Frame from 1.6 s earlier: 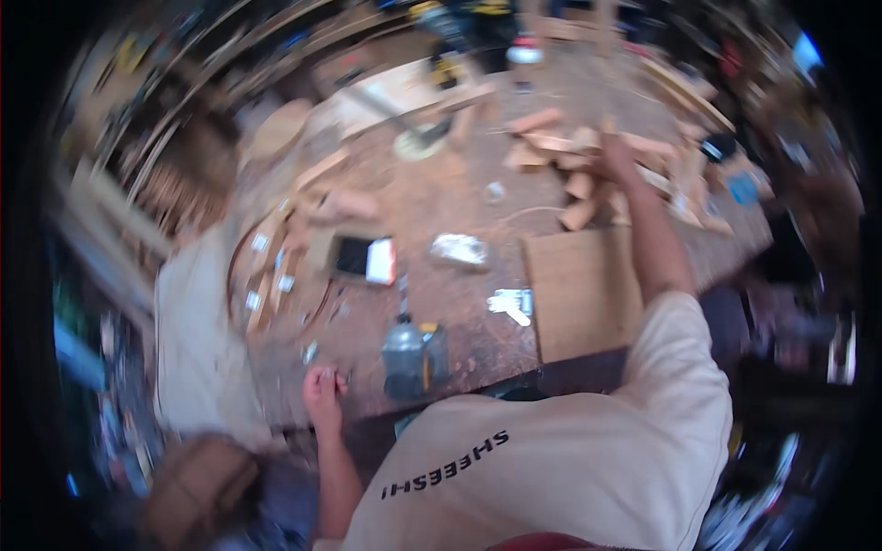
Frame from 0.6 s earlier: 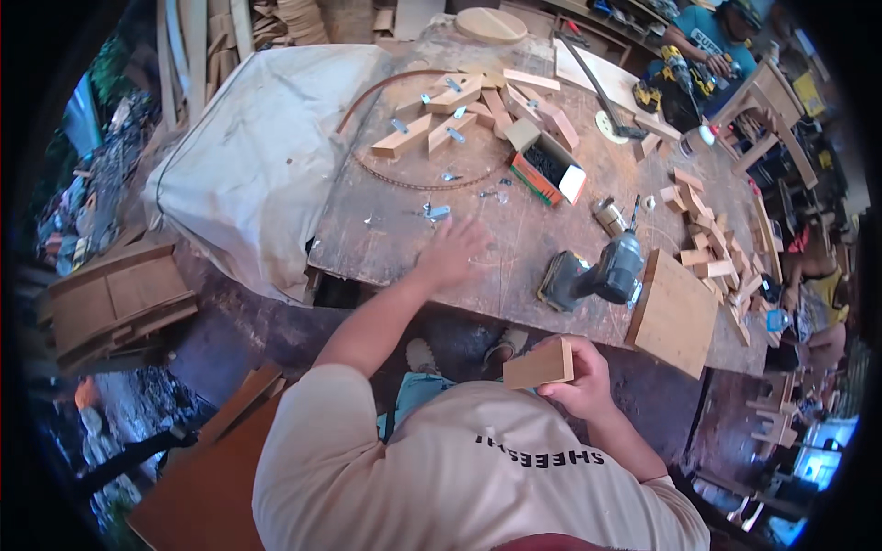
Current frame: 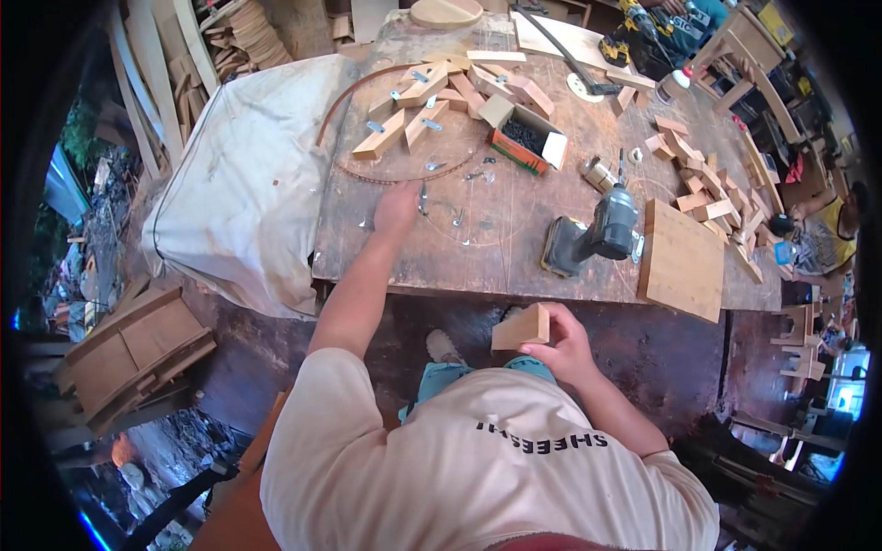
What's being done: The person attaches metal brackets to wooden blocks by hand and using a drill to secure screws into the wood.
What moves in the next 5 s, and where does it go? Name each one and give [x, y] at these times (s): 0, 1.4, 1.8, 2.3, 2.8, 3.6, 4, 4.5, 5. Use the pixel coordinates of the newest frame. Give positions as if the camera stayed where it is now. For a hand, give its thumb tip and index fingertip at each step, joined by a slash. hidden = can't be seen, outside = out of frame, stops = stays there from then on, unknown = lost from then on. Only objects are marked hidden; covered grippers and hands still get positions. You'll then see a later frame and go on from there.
angle-cut wooden block: [521, 328] [489, 233] [450, 206] [486, 238] [467, 239] [493, 222] stops
flat metal bracket: [422, 201] [391, 177] [404, 178] [421, 180] [459, 233] [490, 214] [504, 211] [493, 284] hidden
left hand: [419, 196]/[420, 180] [395, 187]/[406, 175] [439, 260]/[444, 262] [418, 188]/[421, 187] [457, 245]/[454, 217] [484, 232]/[488, 221] [490, 229]/[495, 217] [487, 289]/[482, 278] [543, 283]/[531, 293]
right hand: [523, 347]/[531, 311] [481, 242]/[496, 219] [447, 215]/[467, 193] [495, 249]/[504, 223] [497, 256]/[478, 237] [513, 264]/[513, 246] [620, 250]/[619, 249] [614, 239]/[619, 236] [573, 305]/[571, 300]

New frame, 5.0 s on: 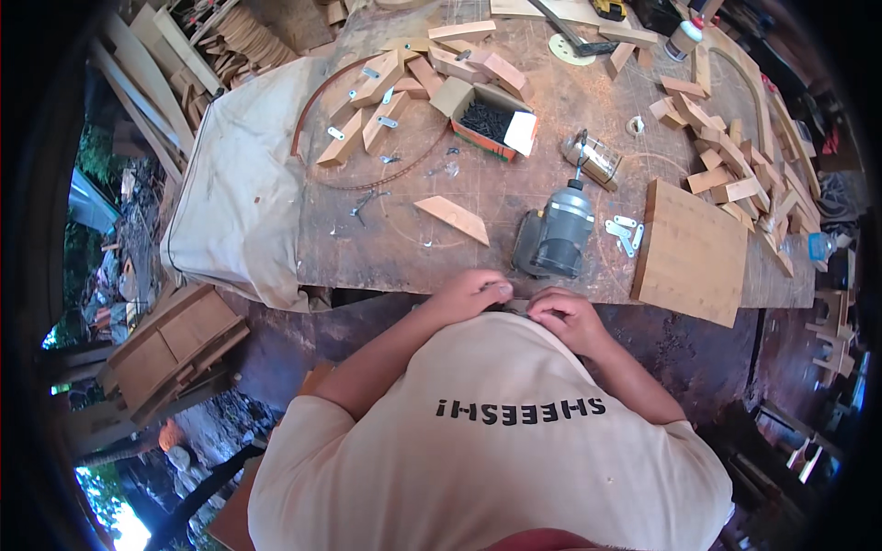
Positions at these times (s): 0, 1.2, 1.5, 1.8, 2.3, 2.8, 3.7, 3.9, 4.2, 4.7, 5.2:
flat metal bracket: [518, 303] [458, 223] [458, 220] [454, 221] [420, 237] [414, 237] [418, 236] [415, 235] [413, 236] [415, 231] [419, 241]
left hand: [507, 285]/[496, 295] [456, 221]/[460, 224] [456, 220]/[456, 227] [449, 220]/[450, 227] [416, 244]/[435, 233] [408, 246]/[429, 233] [414, 244]/[433, 235] [410, 244]/[430, 235] [408, 243]/[428, 232] [410, 241]/[429, 229] [412, 252]/[433, 237]
right hand: [536, 312]/[533, 307] [464, 237]/[479, 221] [463, 236]/[477, 221] [462, 236]/[476, 220] [427, 236]/[432, 224] [423, 240]/[429, 238] [428, 236]/[433, 229] [424, 235]/[430, 229] [421, 233]/[428, 227] [425, 229]/[432, 217] [429, 240]/[437, 237]

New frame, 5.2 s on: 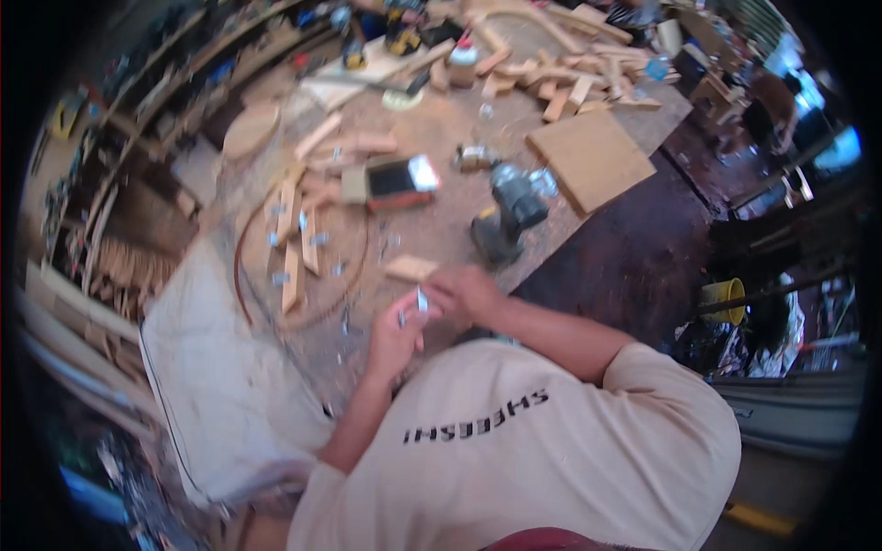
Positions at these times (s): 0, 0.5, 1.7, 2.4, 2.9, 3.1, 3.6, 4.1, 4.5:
flat metal bracket: [401, 318] [450, 329] hidden [330, 387] hidden hidden hidden hidden hidden
flat metal bracket: [422, 299] [489, 294] [441, 350] [309, 375] [355, 333] [370, 316] [411, 280] [418, 276] [419, 274]
left hand: [425, 309]/[427, 289] [471, 310]/[457, 286] [433, 337]/[441, 337] [322, 361]/[333, 353] [375, 333]/[380, 324] [383, 317]/[386, 307] [413, 291]/[413, 288] [414, 291]/[415, 294] [412, 289]/[405, 293]
right hand: [429, 292]/[431, 285] [468, 284]/[461, 272] [477, 360]/[475, 354] [346, 314]/[348, 310] [404, 311]/[406, 308] [415, 321]/[405, 309] [445, 287]/[436, 262] [441, 292]/[428, 265] [439, 294]/[427, 268]

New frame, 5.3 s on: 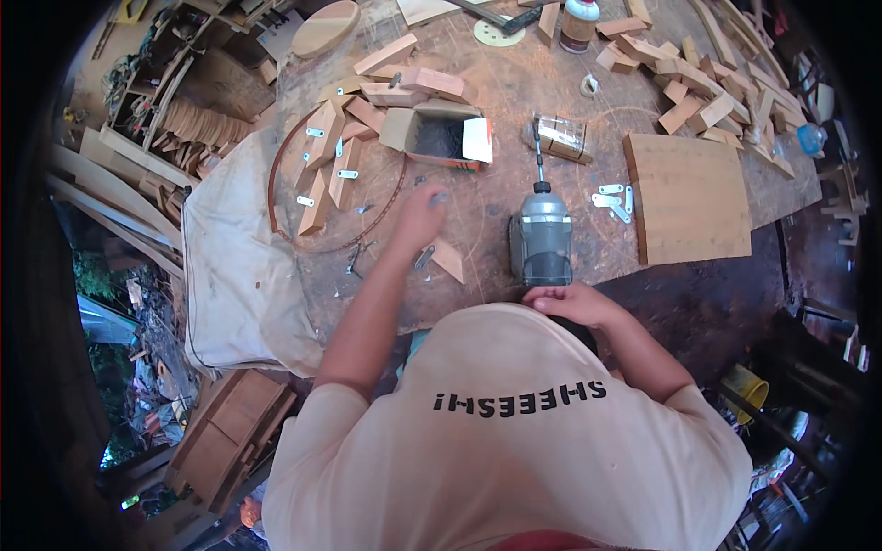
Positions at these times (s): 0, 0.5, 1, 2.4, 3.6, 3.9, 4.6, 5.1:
angle-cut wooden block: [446, 258] [446, 258] [446, 258] [446, 258] [430, 240] [430, 241] [431, 241] [434, 247]
grey cordless drill: [543, 241] [545, 245] [549, 253] [504, 333] [429, 272] [430, 268] [430, 265] [428, 260]
flat metal bracket: [440, 198] [480, 201] stops
small black screw: hidden hidden hidden [436, 267] [435, 249] [435, 249] [436, 249] [417, 249]
left hand: [444, 199]/[439, 190] [443, 139]/[446, 133] [449, 148]/[450, 143] [423, 255]/[433, 251] [451, 267]/[467, 244] [450, 267]/[467, 244] [454, 269]/[468, 246] [453, 275]/[466, 258]
right hand: [535, 300]/[525, 297] [523, 268]/[529, 234] [536, 257]/[525, 249] [510, 343]/[502, 313] [462, 309]/[469, 273] [462, 302]/[471, 264] [464, 297]/[472, 260] [465, 293]/[469, 261]

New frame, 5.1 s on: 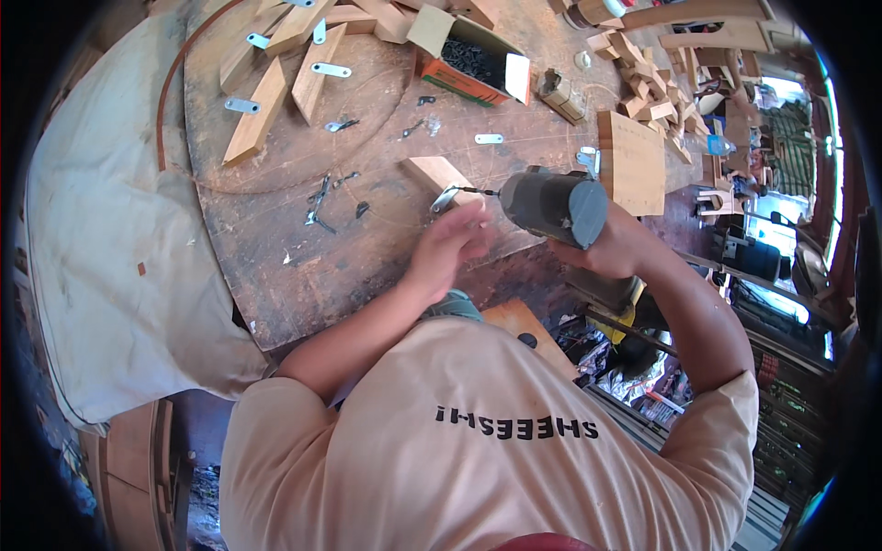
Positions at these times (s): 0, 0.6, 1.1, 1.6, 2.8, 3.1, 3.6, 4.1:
angle-cut wooden block: [444, 180] [444, 180] [444, 180] [444, 180] [444, 180] [444, 180] [447, 186] [359, 73]
grey cordless drill: [555, 209] [546, 200] [546, 195] [544, 199] [536, 199] [533, 192] [626, 209] [610, 194]
flat metal bracket: [444, 198] [451, 192] [450, 194] [452, 196] [452, 191] [449, 188] [424, 186] [328, 81]
left hand: [471, 221]/[473, 200] [440, 199]/[434, 211] [441, 198]/[434, 216] [442, 201]/[439, 216] [442, 195]/[437, 209] [439, 191]/[435, 207] [437, 181]/[425, 201] [340, 68]/[341, 89]
right hand: [558, 245]/[549, 210] [558, 235]/[547, 197] [557, 236]/[544, 197] [559, 240]/[547, 203] [552, 230]/[541, 198] [549, 226]/[538, 194] [595, 224]/[594, 202] [563, 198]/[565, 178]

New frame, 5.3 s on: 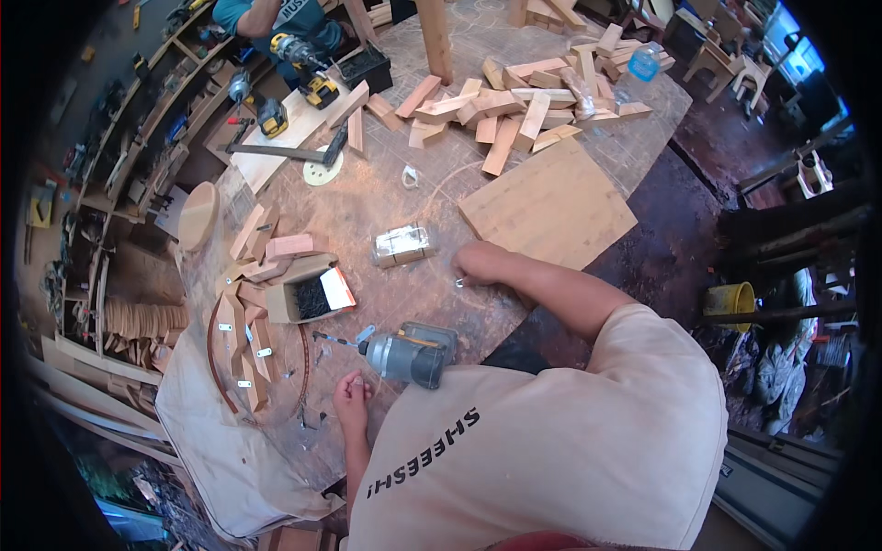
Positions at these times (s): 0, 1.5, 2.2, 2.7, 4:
angle-cut wooden block: hidden [342, 403] [371, 389] [361, 368] [340, 389]
flat metal bracket: [460, 281] [365, 408] [409, 396] [391, 367] [354, 421]
left hand: [357, 376]/[358, 369] [301, 424]/[280, 345] [360, 403]/[339, 391] [343, 395]/[334, 383] [346, 406]/[349, 402]
right hand: [464, 277]/[465, 271] [370, 406]/[297, 392] [397, 404]/[402, 390] [387, 372]/[388, 361] [350, 421]/[342, 411]

